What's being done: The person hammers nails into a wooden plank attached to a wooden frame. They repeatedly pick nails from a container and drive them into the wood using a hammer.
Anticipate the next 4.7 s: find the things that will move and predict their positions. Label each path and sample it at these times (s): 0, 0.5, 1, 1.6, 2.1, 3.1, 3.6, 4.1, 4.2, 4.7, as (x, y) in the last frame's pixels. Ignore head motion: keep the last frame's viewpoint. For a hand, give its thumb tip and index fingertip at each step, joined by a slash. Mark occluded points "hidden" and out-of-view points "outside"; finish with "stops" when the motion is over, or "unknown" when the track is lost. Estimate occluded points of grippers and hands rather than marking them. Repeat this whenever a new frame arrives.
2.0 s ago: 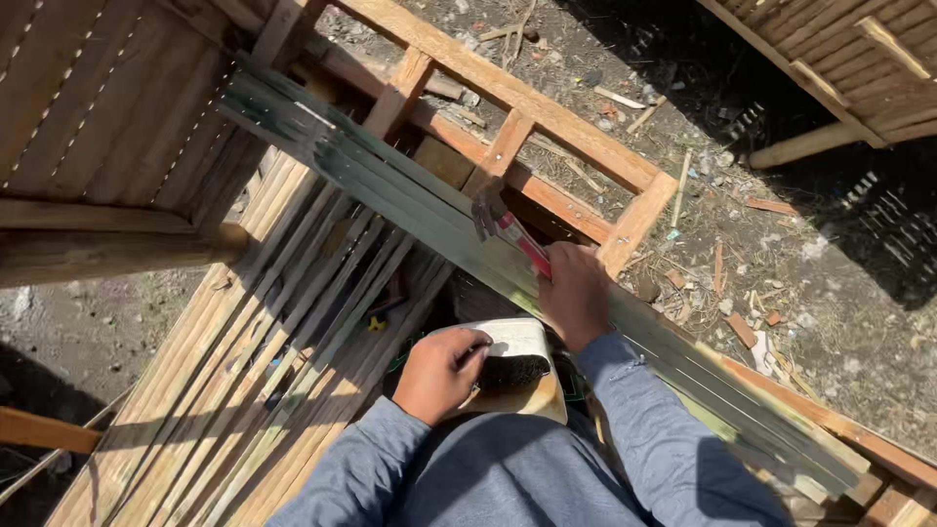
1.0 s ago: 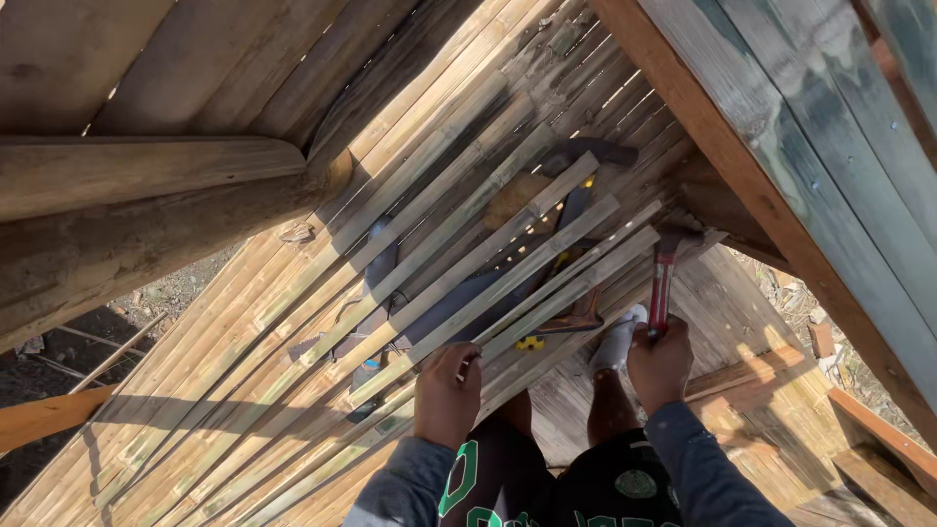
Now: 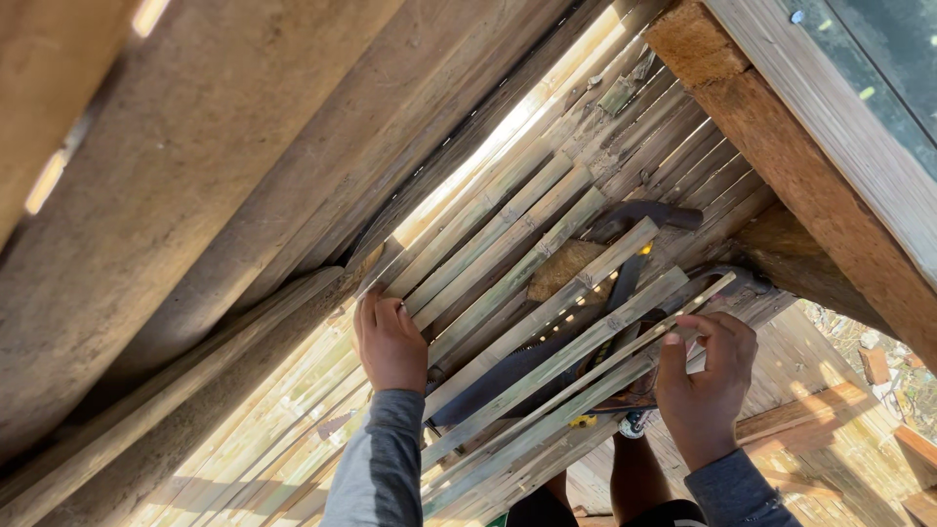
red-handled claw hammer: (666, 351) (666, 351) (666, 351) (666, 351) (666, 351) (641, 364) (793, 504) outside outside outside
long green-yellow bamboo slat: (388, 300) (365, 351) outside (899, 368) outside outside stops
long grey-green bamboo slat: (414, 310) (394, 379) outside outside outside outside outside outside outside hidden
left hand: (404, 309)/(401, 305) (375, 359)/(375, 355) outside outside outside (642, 469)/(649, 455) outside outside outside (836, 38)/(856, 2)
right hand: (676, 337)/(684, 323) outside outside outside outside (626, 389)/(635, 389) (843, 454)/(857, 460) outside outside outside

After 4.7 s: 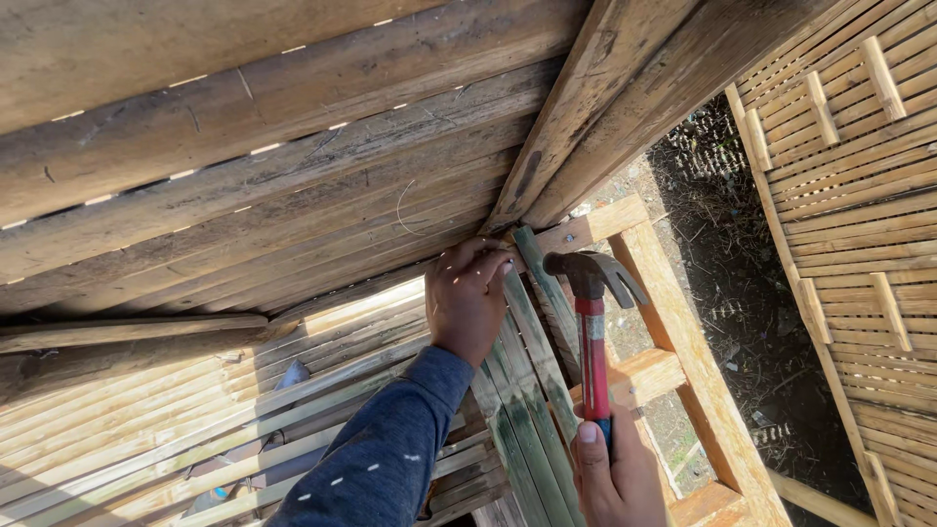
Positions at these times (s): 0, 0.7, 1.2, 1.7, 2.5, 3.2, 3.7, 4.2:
red-handled claw hammer: (593, 351) (556, 322) (593, 362) (598, 365) (560, 321) (557, 307) (509, 362) (522, 403)
long grey-green bamboo slat: (564, 410) outside stops
left hand: (504, 264)/(508, 252) (503, 265)/(509, 256) (520, 275)/(502, 245) (541, 299)/(464, 259) (536, 301)/(461, 257) outside outside outside
right hand: (587, 417)/(580, 405) (559, 395)/(566, 402) (576, 427)/(592, 406) (572, 427)/(581, 426) (555, 398)/(562, 414) (537, 364)/(543, 371) (487, 412)/(501, 418) (513, 481)/(511, 476)

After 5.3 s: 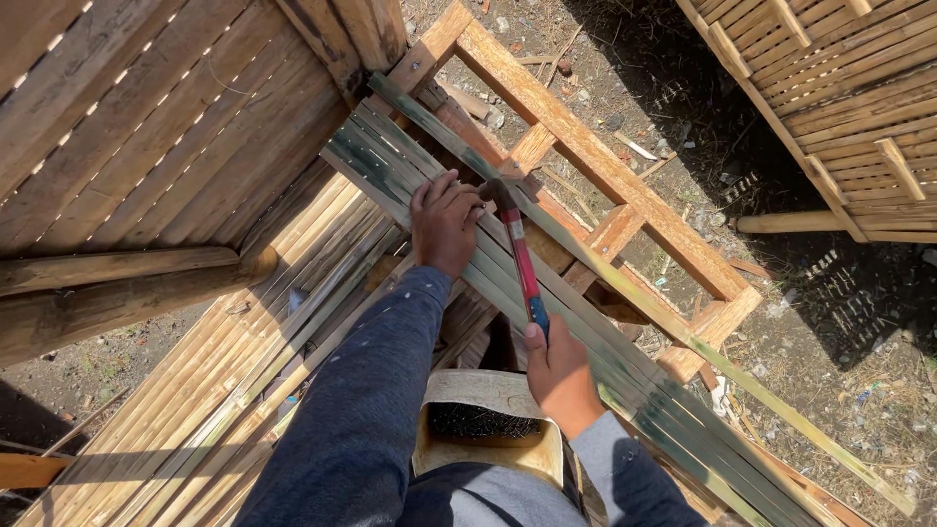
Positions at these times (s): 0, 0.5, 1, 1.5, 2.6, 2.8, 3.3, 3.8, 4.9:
red-handled claw hammer: (523, 259) (562, 264) (538, 266) (544, 252) (521, 256) (537, 278) (544, 280) (574, 379) (573, 379)
left hand: (479, 212)/(480, 203) (515, 279)/(515, 224) (509, 313)/(523, 232) (507, 304)/(523, 235) (453, 447)/(461, 442) (437, 411)/(450, 391) (441, 467)/(455, 454) (557, 294)/(563, 290) (467, 483)/(466, 481)
right hand: (534, 337)/(541, 334) (557, 325)/(561, 334) (544, 326)/(547, 330) (545, 335)/(540, 342) (516, 326)/(524, 328) (522, 332)/(532, 331) (534, 337)/(541, 348) (561, 431)/(563, 438) (551, 424)/(548, 421)

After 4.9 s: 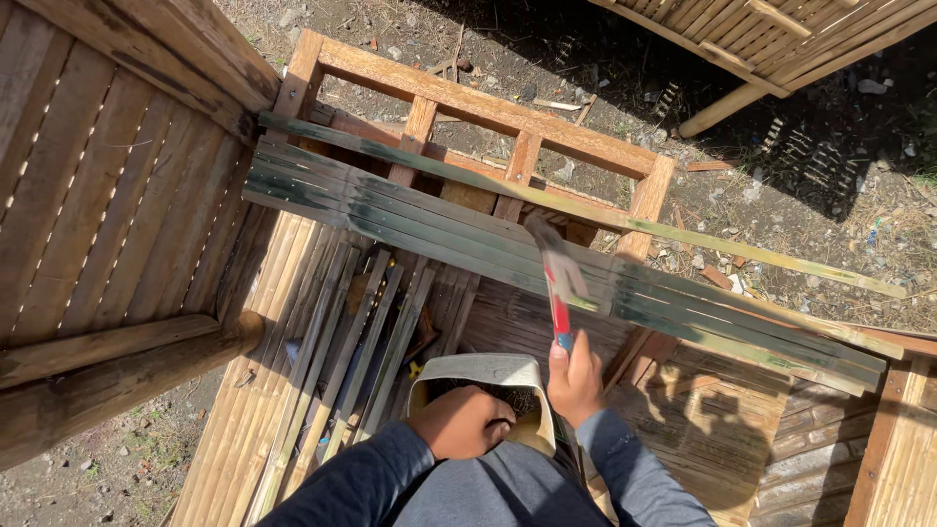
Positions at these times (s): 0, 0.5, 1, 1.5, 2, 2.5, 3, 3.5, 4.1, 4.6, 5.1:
red-handled claw hammer: (558, 296) (530, 263) (539, 301) (632, 342) (683, 360) (695, 340) (673, 316) (751, 327) (643, 306) (597, 304) (556, 220)
left hand: (501, 425)/(502, 426) (487, 404)/(490, 396) (509, 419)/(517, 417) (618, 281)/(625, 269) (626, 287)/(629, 281) (662, 351)/(674, 296) (685, 315)/(695, 281) (682, 317)/(695, 281) (651, 468)/(654, 458) (547, 441)/(556, 422) (530, 377)/(537, 367)
right hand: (553, 340)/(554, 343) (541, 324)/(547, 331) (561, 349)/(570, 339) (642, 391)/(651, 397) (688, 412)/(682, 414) (699, 393)/(686, 409) (687, 378)/(686, 388) (733, 379)/(707, 380) (664, 364)/(669, 368) (621, 355)/(626, 360) (569, 274)/(579, 289)

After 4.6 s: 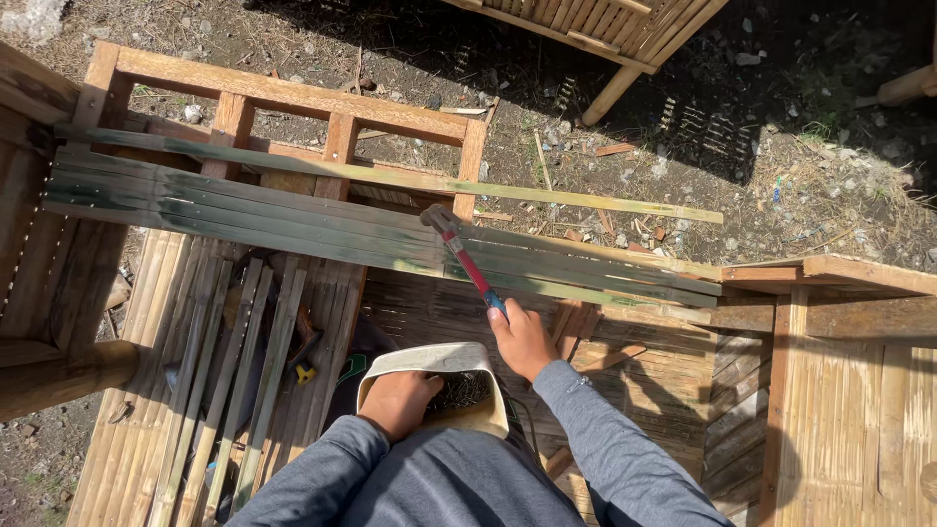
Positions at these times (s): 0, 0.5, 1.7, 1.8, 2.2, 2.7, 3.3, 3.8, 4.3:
red-handled claw hammer: (470, 266) (415, 186) (311, 130) (247, 127) (194, 134) (242, 124) (177, 118) (187, 104) (220, 142)
long green-yellow bamboo slat: (381, 176) (381, 176) (351, 187) (365, 191) (362, 191) (382, 192) (389, 197) (430, 201) (430, 201)
left hand: (427, 400)/(439, 383) (405, 339)/(414, 329) (160, 132)/(156, 126) (163, 133)/(160, 130) (176, 138)/(172, 133) (172, 140)/(168, 135) (205, 140)/(155, 140) (197, 136)/(152, 137) (287, 272)/(296, 269)
right hand: (494, 312)/(505, 319) (426, 234)/(445, 251) (319, 182)/(339, 188) (267, 168)/(284, 184) (219, 173)/(260, 196) (261, 164)/(293, 194) (194, 161)/(240, 183) (209, 145)/(236, 174) (239, 175)/(273, 184)

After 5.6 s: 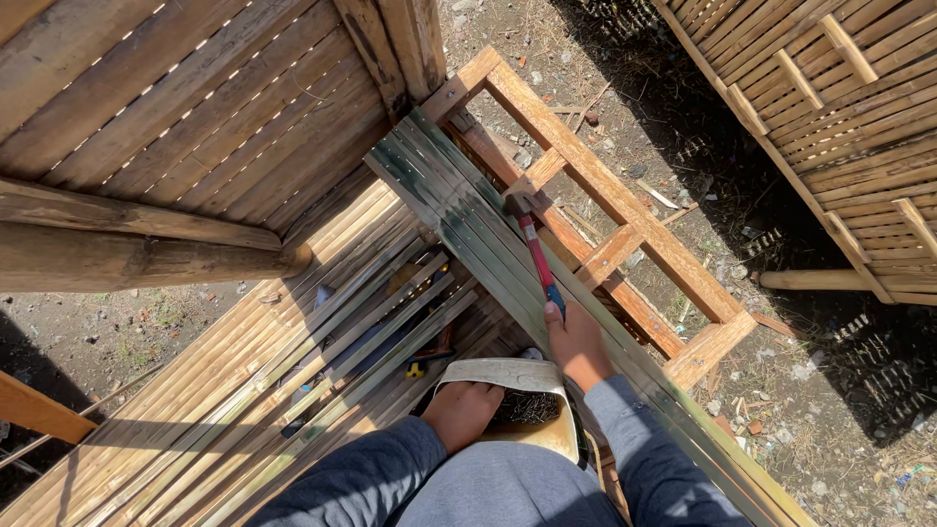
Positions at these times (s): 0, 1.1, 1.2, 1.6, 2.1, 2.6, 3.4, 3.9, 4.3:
red-handled claw hammer: (536, 256) (564, 250) (550, 242) (559, 249) (557, 251) (648, 344) (613, 291) (518, 241) (557, 317)
left hand: (489, 411)/(493, 398) (511, 204)/(517, 200) (510, 204)/(518, 198) (517, 218)/(519, 200) (538, 288)/(551, 242) (531, 285)/(552, 238) (515, 306)/(531, 271) (457, 445)/(458, 436) (447, 457)/(447, 451)
right hand: (550, 302)/(560, 319) (559, 302)/(559, 323) (558, 301)/(558, 328) (558, 299)/(562, 323) (558, 314)/(550, 333) (579, 340)/(564, 326) (561, 326)/(544, 323) (513, 296)/(514, 316) (550, 372)/(551, 385)

